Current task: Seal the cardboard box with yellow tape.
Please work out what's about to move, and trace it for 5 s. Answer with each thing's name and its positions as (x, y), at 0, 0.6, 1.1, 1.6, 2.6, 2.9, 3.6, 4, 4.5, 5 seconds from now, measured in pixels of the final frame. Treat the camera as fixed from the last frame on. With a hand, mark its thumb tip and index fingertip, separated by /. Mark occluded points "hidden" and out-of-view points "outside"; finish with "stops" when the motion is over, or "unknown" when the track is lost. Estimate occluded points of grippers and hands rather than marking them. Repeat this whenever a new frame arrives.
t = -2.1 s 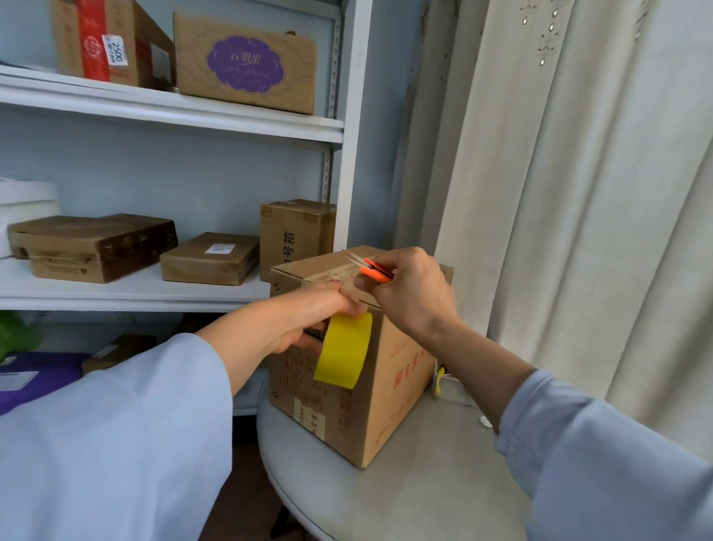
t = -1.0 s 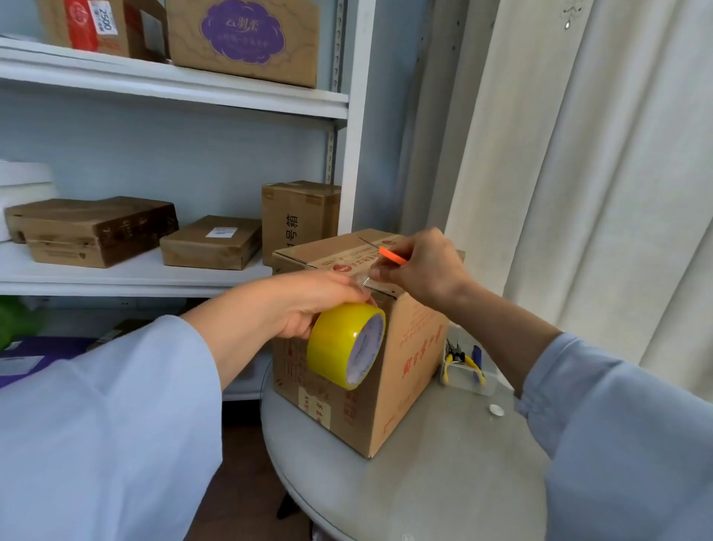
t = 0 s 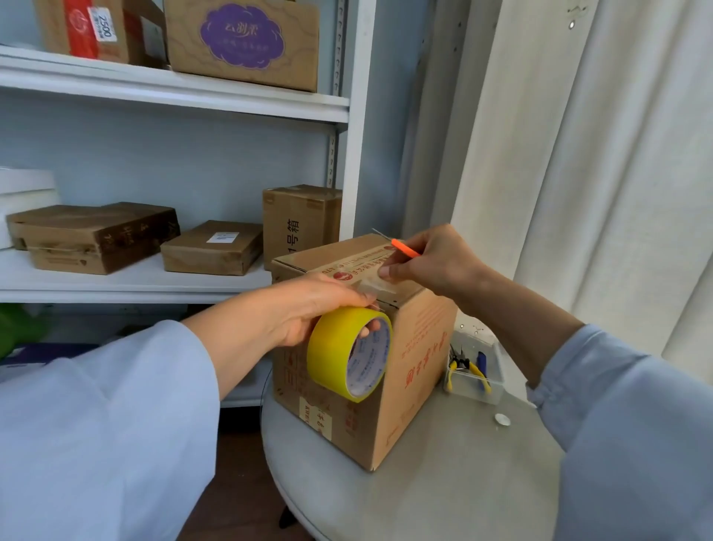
yellow tape roll: (350, 354) (351, 351) (350, 350) (351, 354) (358, 355) (364, 354) (361, 356) (358, 355) (332, 378) (341, 386)
orange and black thread snips: (403, 248) (408, 265) (407, 270) (426, 270) (427, 269) (448, 324) (434, 322) (443, 314) (404, 276) (404, 277)
left hand: (376, 303)/(377, 315) (389, 309)/(376, 315) (389, 309)/(376, 316) (389, 311)/(383, 314) (392, 303)/(383, 306) (396, 311)/(386, 306) (390, 314)/(386, 317) (391, 314)/(383, 317) (375, 347)/(376, 344) (374, 351)/(377, 350)
right hand: (379, 270)/(383, 271) (391, 286)/(393, 291) (388, 283)/(391, 283) (398, 290)/(412, 293) (401, 270)/(408, 287) (426, 304)/(408, 331) (410, 303)/(396, 335) (419, 295)/(408, 328) (377, 297)/(388, 298) (351, 273)/(397, 285)

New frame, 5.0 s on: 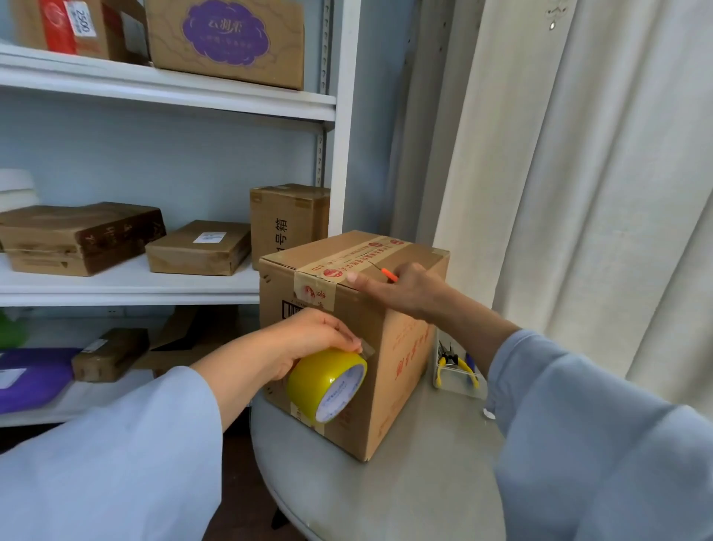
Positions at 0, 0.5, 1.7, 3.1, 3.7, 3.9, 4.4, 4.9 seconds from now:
yellow tape roll: (326, 384) (348, 378) (454, 420) (470, 414) (453, 410) (457, 410) (457, 410) (446, 416)
orange and black thread snips: (389, 274) (401, 277) (475, 366) (503, 399) (538, 425) (517, 438) (529, 474) (519, 468)
left hand: (360, 349)/(363, 347) (379, 337)/(378, 336) (454, 388)/(452, 381) (458, 411)/(463, 395) (476, 435)/(494, 425) (484, 434)/(494, 426) (483, 436)/(500, 426) (487, 433)/(488, 405)
right hand: (335, 271)/(383, 283) (375, 287)/(392, 300) (450, 377)/(455, 377) (478, 407)/(484, 410) (515, 432)/(525, 439) (509, 442)/(508, 450) (508, 456)/(508, 457) (504, 438)/(505, 433)

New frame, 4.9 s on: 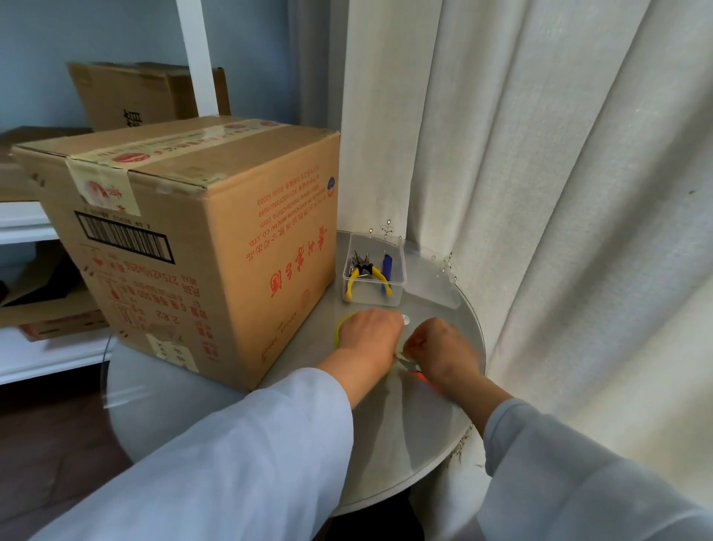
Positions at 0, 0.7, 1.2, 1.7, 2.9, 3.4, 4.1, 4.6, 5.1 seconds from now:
large cardboard box with red print: (195, 245) (195, 245) (189, 258) (186, 245) (170, 268) (206, 263) (157, 234) (198, 255) (188, 253)
yellow tape roll: (348, 330) (360, 350) stops
left hand: (391, 342)/(394, 311) (364, 334)/(380, 309) (146, 259)/(96, 232) (102, 216)/(61, 216) (43, 201)/outside (120, 348)/(97, 351) outside (29, 138)/(49, 133) (204, 178)/(210, 158)
right hand: (410, 342)/(413, 336) (380, 317)/(386, 280) (207, 302)/(290, 257) (255, 279)/(268, 276) (237, 268)/(285, 243) (263, 324)/(292, 308) (246, 187)/(281, 158) (251, 214)/(298, 165) (245, 200)/(270, 155)

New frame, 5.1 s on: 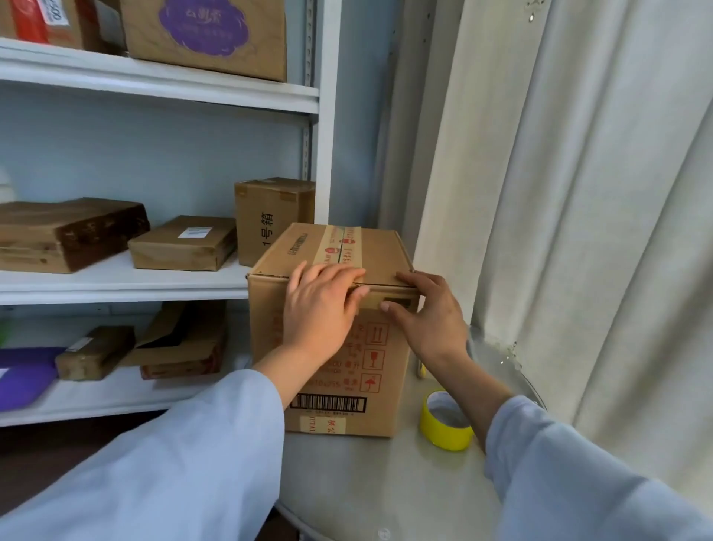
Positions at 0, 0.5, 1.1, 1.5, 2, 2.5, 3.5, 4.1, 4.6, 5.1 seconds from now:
yellow tape roll: (448, 421) (448, 421) (446, 403) (445, 404) (454, 442) (409, 425) (393, 350) (404, 349) (405, 337) (403, 341)
orange and black thread snips: (502, 453) (502, 453) (502, 453) (498, 426) (544, 403) (468, 348) (432, 237) (445, 243) (438, 239) (432, 250)
left hand: (365, 284)/(362, 269) (438, 353)/(461, 342) (477, 435)/(480, 407) (480, 419)/(475, 402) (480, 407)/(481, 408) (436, 389)/(430, 383) (416, 297)/(403, 314) (413, 307)/(418, 320) (413, 289)/(395, 290) (409, 295)/(398, 298)
right hand: (384, 298)/(400, 269) (478, 355)/(477, 335) (481, 440)/(480, 420) (493, 444)/(490, 428) (496, 378)/(497, 402) (420, 356)/(441, 366) (399, 262)/(408, 261) (410, 262)/(422, 266) (409, 262)/(424, 266) (407, 272)/(422, 273)

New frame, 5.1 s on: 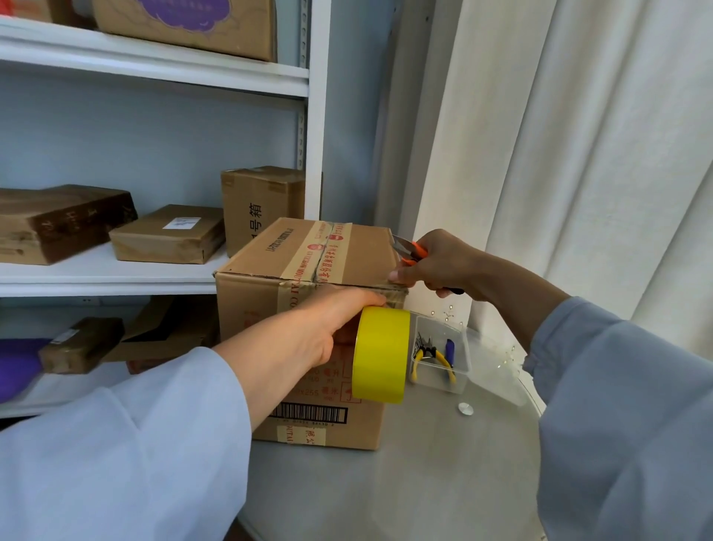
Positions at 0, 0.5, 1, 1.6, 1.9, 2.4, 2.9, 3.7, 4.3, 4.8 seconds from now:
yellow tape roll: (381, 354) (378, 355) (377, 359) (355, 358) (317, 357) (309, 357) (305, 356) (305, 359) (296, 356) (234, 331)
orange and black thread snips: (413, 252) (421, 269) (418, 270) (411, 272) (391, 278) (411, 321) (405, 316) (405, 299) (368, 272) (387, 260)
left hand: (390, 301)/(381, 302) (387, 292)/(383, 304) (384, 293)/(385, 311) (380, 306)/(371, 309) (344, 311)/(341, 309) (344, 306)/(337, 311) (339, 307)/(334, 312) (344, 310)/(338, 311) (337, 305)/(330, 313) (279, 289)/(271, 300)
right hand: (391, 274)/(407, 276) (387, 278)/(399, 273) (377, 274)/(388, 280) (385, 276)/(390, 280) (359, 287)/(363, 286) (381, 305)/(372, 332) (376, 300)/(368, 337) (375, 286)/(372, 315) (337, 290)/(350, 296) (362, 275)/(376, 273)

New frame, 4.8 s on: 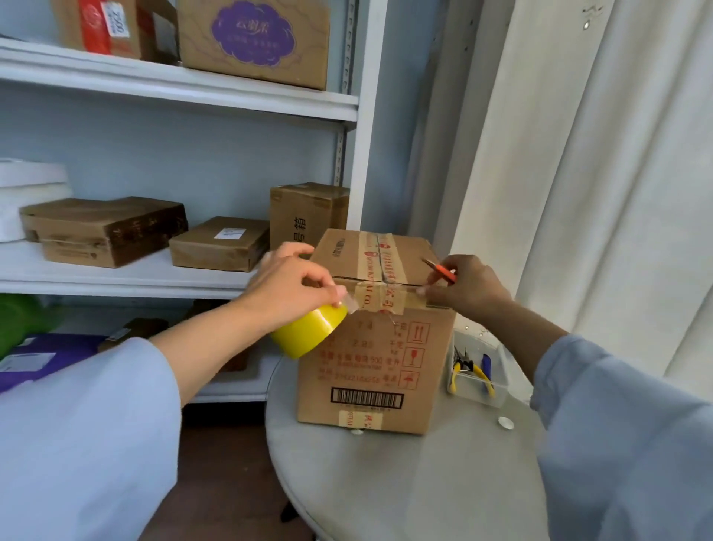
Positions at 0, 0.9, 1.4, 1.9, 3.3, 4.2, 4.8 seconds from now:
large cardboard box with red print: (375, 331) (360, 338) (364, 335) stops
yellow tape roll: (309, 329) (359, 340) (380, 348) (355, 348) (350, 330) (362, 336) (362, 339)
orange and black thread snips: (442, 271) (428, 251) (414, 272) (384, 262) (404, 248) (407, 261) (417, 264)
left hand: (348, 294)/(341, 302) (381, 280)/(380, 302) (407, 300)/(406, 308) (379, 312)/(380, 301) (385, 294)/(381, 308) (391, 300)/(388, 315) (393, 300)/(387, 312)
right hand: (415, 284)/(428, 282) (410, 247)/(399, 263) (388, 283)/(398, 296) (360, 287)/(369, 280) (385, 272)/(394, 276) (382, 279)/(397, 267) (398, 278)/(405, 283)

